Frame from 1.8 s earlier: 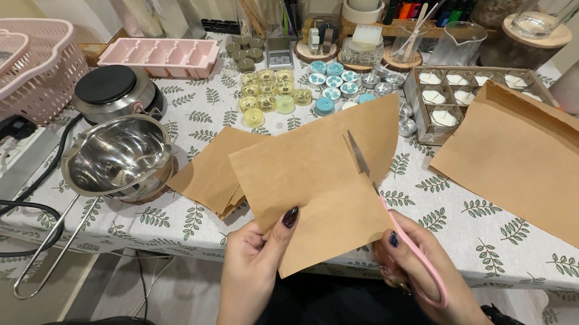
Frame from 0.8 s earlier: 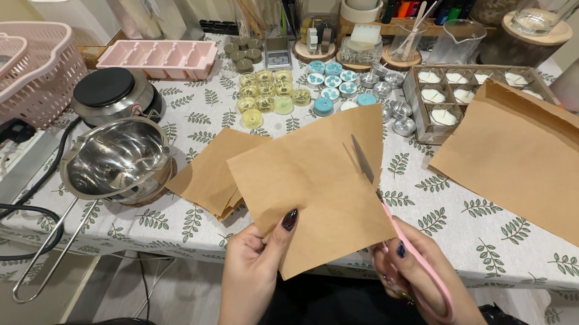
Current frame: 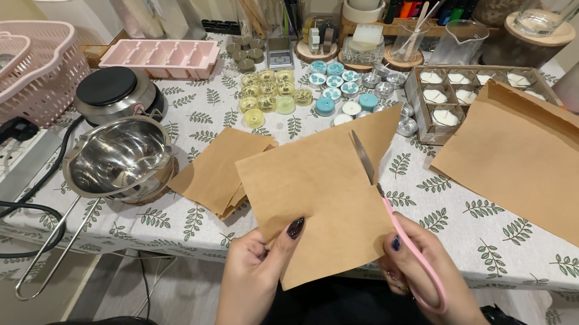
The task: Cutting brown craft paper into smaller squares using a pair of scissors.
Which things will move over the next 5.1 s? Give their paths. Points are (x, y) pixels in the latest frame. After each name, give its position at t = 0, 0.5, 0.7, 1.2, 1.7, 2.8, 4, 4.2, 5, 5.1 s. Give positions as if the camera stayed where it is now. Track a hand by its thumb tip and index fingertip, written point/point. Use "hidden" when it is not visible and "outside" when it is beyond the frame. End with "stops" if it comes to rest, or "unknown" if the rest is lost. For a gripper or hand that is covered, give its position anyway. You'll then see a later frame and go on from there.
pink-handled scissors: (387, 206) (390, 199) (390, 193) (378, 194) (434, 201) (443, 204) stops
brown paper square: (312, 208) (325, 211) (330, 217) (269, 205) (302, 195) (327, 204) (216, 189) (220, 187) (223, 189) (218, 194)
brown paper square: (378, 137) (379, 136) (354, 173) (354, 173) (354, 173) (354, 173) (354, 173) (354, 173) (323, 197) (322, 197)
left hand: (296, 229)/(308, 231) (303, 238)/(315, 231) (306, 242)/(317, 233) (246, 242)/(249, 232) (272, 224)/(287, 213) (327, 235)/(330, 215) (271, 217)/(259, 189) (272, 209)/(261, 186) (265, 223)/(251, 187) (266, 224)/(249, 186)
right hand: (389, 235)/(370, 222) (395, 227)/(376, 227) (396, 219)/(370, 215) (391, 220)/(363, 218) (451, 228)/(463, 201) (354, 192)/(355, 190) (336, 173)/(332, 142) (343, 187)/(346, 146) (318, 185)/(313, 148) (308, 183)/(300, 145)

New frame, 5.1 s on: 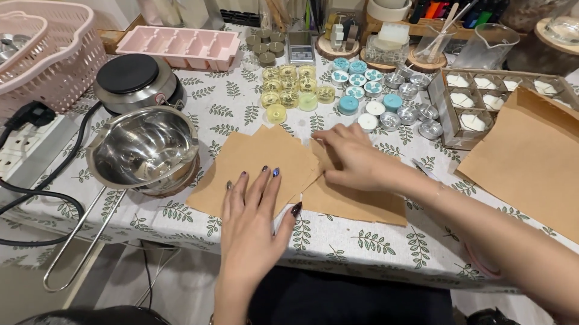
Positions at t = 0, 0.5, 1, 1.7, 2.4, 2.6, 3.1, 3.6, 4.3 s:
pink-handled scissors: (475, 255) (475, 255) (475, 255) (475, 255) (475, 255) (475, 255) hidden hidden (479, 211)
brown paper square: (353, 190) (349, 161) (269, 165) stops
large brown paper sheet with creased flap: (534, 164) (534, 164) (534, 164) (534, 164) outside (578, 117) (473, 118) (388, 179) (347, 220)
left hand: (289, 214)/(274, 175) (315, 240)/(259, 174) (304, 216)/(295, 181) (486, 160)/(463, 160) (514, 130)/(501, 130) (493, 94)/(476, 80) (377, 151)/(366, 136) (373, 196)/(416, 187) (318, 237)/(353, 225)
right hand: (330, 176)/(323, 138) (349, 128)/(350, 128) (298, 148)/(306, 120) (525, 230)/(520, 209) outside outside (569, 99)/(518, 95) (482, 163)/(456, 163) (499, 246)/(509, 206)

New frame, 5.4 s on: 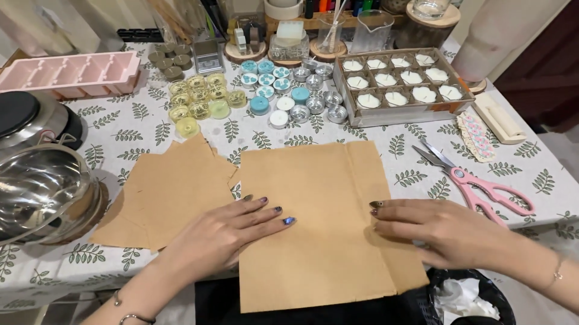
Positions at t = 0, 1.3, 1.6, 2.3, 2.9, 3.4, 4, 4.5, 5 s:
pink-handled scissors: (468, 182) (468, 182) (468, 182) (468, 182) (459, 180) (465, 187) (462, 183) (372, 173) (360, 177)
large brown paper sheet with creased flap: (321, 221) (311, 177) (316, 176) (319, 169) (317, 180) stops
left hand: (254, 242)/(287, 218) (260, 185)/(249, 165) (307, 190)/(306, 160) (312, 195)/(303, 160) (324, 201)/(303, 161) (320, 200)/(304, 162) (323, 205)/(304, 169) (295, 203)/(295, 171) (295, 201)/(294, 173)
right hand: (410, 243)/(386, 227) (369, 166)/(376, 173) (369, 164)/(376, 173) (324, 227)/(320, 189) (447, 202)/(449, 180) (474, 220)/(487, 188) (461, 198)/(464, 176) (370, 135)/(365, 142) (349, 145)/(347, 148)

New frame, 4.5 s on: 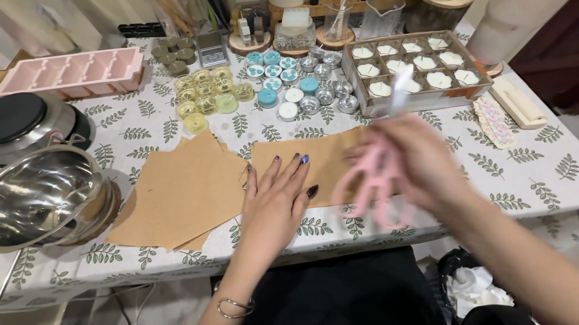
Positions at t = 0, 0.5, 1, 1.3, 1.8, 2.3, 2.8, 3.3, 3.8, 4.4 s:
pink-handled scissors: (384, 160) (368, 164) (393, 164) (412, 165) (427, 150) (413, 144) (421, 159) (436, 161) (441, 163) (449, 159)
left hand: (305, 194)/(304, 161) (305, 192)/(302, 163) (306, 194)/(303, 162) (307, 194)/(304, 162) (309, 194)/(305, 163) (368, 190)/(375, 173) (364, 187)/(383, 161) (369, 189)/(391, 172) (370, 190)/(391, 174) (370, 194)/(394, 179)
right hand: (381, 120)/(376, 128) (357, 132)/(355, 135) (388, 132)/(386, 136) (407, 133)/(405, 137) (425, 114)/(420, 119) (400, 121)/(386, 122) (415, 127)/(409, 130) (430, 130)/(426, 136) (436, 130)/(430, 137) (445, 128)/(439, 133)

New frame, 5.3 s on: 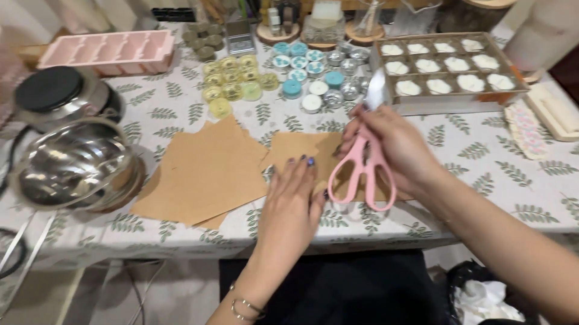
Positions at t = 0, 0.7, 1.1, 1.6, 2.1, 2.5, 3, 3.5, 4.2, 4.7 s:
pink-handled scissors: (366, 151) (324, 157) (320, 160) (471, 132) (500, 166) stops
large brown paper sheet with creased flap: (333, 165) (333, 165) (333, 165) (333, 165) (344, 167) (337, 166) (348, 172) (346, 165) (339, 168) (343, 160)
left hand: (321, 194)/(315, 165) (283, 198)/(274, 168) (275, 199)/(267, 172) (327, 226)/(308, 176) (420, 242)/(394, 165) (394, 209)/(378, 167) (332, 230)/(344, 210) (319, 180)/(306, 165) (320, 183)/(317, 153) (317, 184)/(318, 165)
right hand: (371, 107)/(358, 112) (321, 120)/(313, 124) (314, 125)/(307, 130) (451, 133)/(448, 120) (450, 192)/(437, 158) (422, 194)/(413, 179) (406, 217)/(385, 202) (365, 157)/(368, 163) (363, 159)/(360, 126) (337, 201)/(329, 164)

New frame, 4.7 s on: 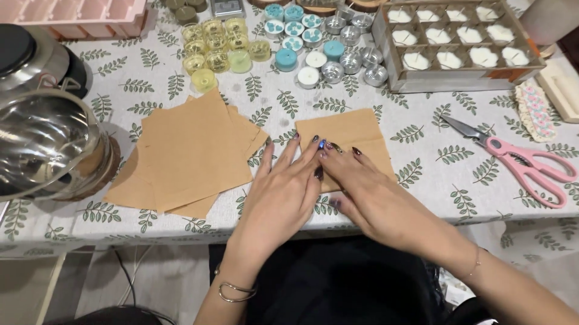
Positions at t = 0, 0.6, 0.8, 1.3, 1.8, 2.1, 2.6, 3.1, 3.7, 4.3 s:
large brown paper sheet with creased flap: (343, 144) (343, 144) (343, 144) (343, 144) (343, 144) (343, 144) (343, 144) (343, 144) (357, 149) (374, 188)
left hand: (315, 179)/(316, 155) (322, 186)/(319, 146) (334, 195)/(334, 164) (346, 231)/(337, 190) (352, 247)/(340, 188) (350, 264)/(338, 188) (341, 257)/(327, 184) (342, 247)/(337, 187) (320, 178)/(295, 136) (348, 212)/(332, 161)
right hand: (338, 198)/(329, 155) (351, 221)/(345, 182) (349, 230)/(351, 193) (360, 231)/(362, 191) (377, 236)/(388, 190) (382, 236)/(392, 187) (381, 229)/(395, 186) (363, 236)/(366, 185) (392, 158)/(394, 142) (418, 198)/(423, 172)

